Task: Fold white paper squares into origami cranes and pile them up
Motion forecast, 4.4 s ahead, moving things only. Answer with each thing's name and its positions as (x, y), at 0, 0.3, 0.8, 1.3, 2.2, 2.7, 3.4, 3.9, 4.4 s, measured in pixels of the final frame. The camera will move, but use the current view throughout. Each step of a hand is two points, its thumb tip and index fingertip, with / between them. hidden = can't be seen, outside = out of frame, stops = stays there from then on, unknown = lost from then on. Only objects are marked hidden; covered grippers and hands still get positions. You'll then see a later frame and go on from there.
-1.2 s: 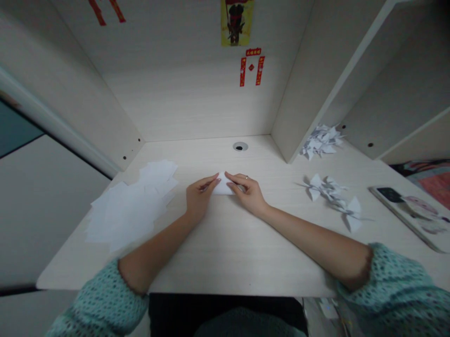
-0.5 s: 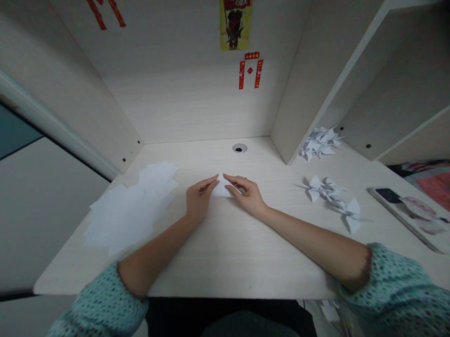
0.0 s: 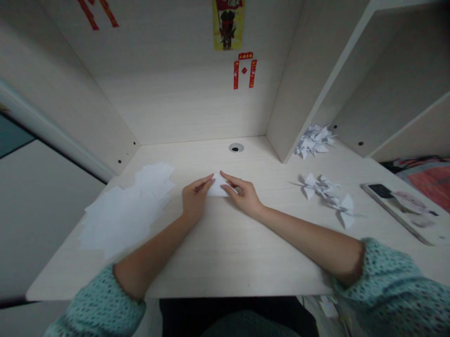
white paper square: (217, 186) (217, 186) (219, 188) (217, 182) (227, 188) (225, 190) (217, 185) (219, 186) (221, 182)
left hand: (213, 181)/(213, 175) (214, 181)/(213, 175) (217, 183)/(215, 177) (211, 178)/(207, 173) (222, 187)/(220, 193) (220, 185)/(217, 195) (209, 180)/(207, 191) (211, 182)/(208, 192) (224, 187)/(224, 185)
right hand: (223, 187)/(220, 173) (223, 187)/(219, 175) (225, 186)/(219, 177) (220, 186)/(222, 177) (225, 184)/(223, 186) (222, 186)/(222, 188) (221, 186)/(224, 195) (220, 189)/(225, 197) unknown

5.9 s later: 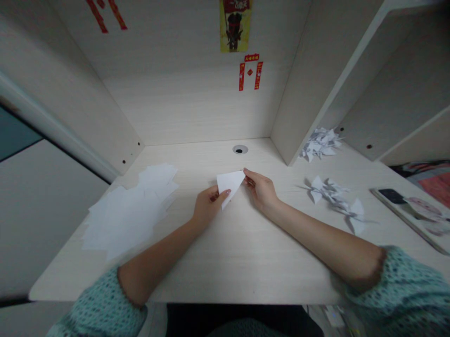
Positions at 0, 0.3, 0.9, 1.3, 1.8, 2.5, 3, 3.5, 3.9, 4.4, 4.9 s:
white paper square: (229, 184) (230, 184) (225, 180) (228, 184) (223, 201) (219, 199) (222, 200) stops
left hand: (230, 193)/(226, 200) (230, 192)/(227, 198) (225, 187)/(228, 186) (226, 186)/(227, 191) (226, 186)/(225, 195) (221, 182)/(222, 188) stops
right hand: (245, 170)/(246, 177) (247, 168)/(244, 173) (235, 178)/(233, 190) (234, 182)/(233, 194) (226, 194)/(235, 204) (226, 201)/(236, 210) (236, 214)/(237, 225) (237, 215)/(242, 228) stops

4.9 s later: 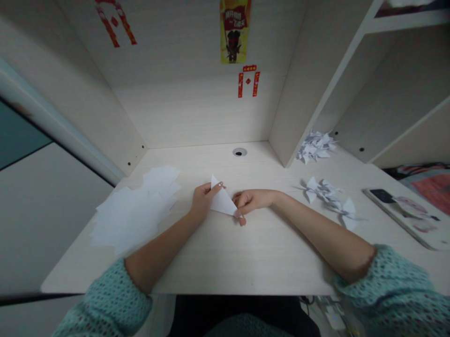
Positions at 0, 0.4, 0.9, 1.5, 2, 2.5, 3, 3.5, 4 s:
white paper square: (222, 200) (217, 193) (218, 192) (215, 186) (214, 186) (223, 186) (227, 182) (227, 187) (223, 180)
left hand: (223, 185)/(224, 190) (213, 177)/(216, 183) (215, 179)/(217, 183) (209, 177)/(209, 173) (207, 175)/(211, 172) (219, 182)/(221, 175) (220, 185)/(224, 182) (218, 184)/(221, 183) (208, 177)/(214, 181)
right hand: (238, 216)/(241, 225) (242, 221)/(242, 227) (232, 210)/(235, 220) (227, 195)/(225, 176) (229, 191)/(225, 186) (234, 182)/(231, 183) (236, 179)/(234, 182) (240, 186)/(231, 181) (233, 188)/(228, 178)

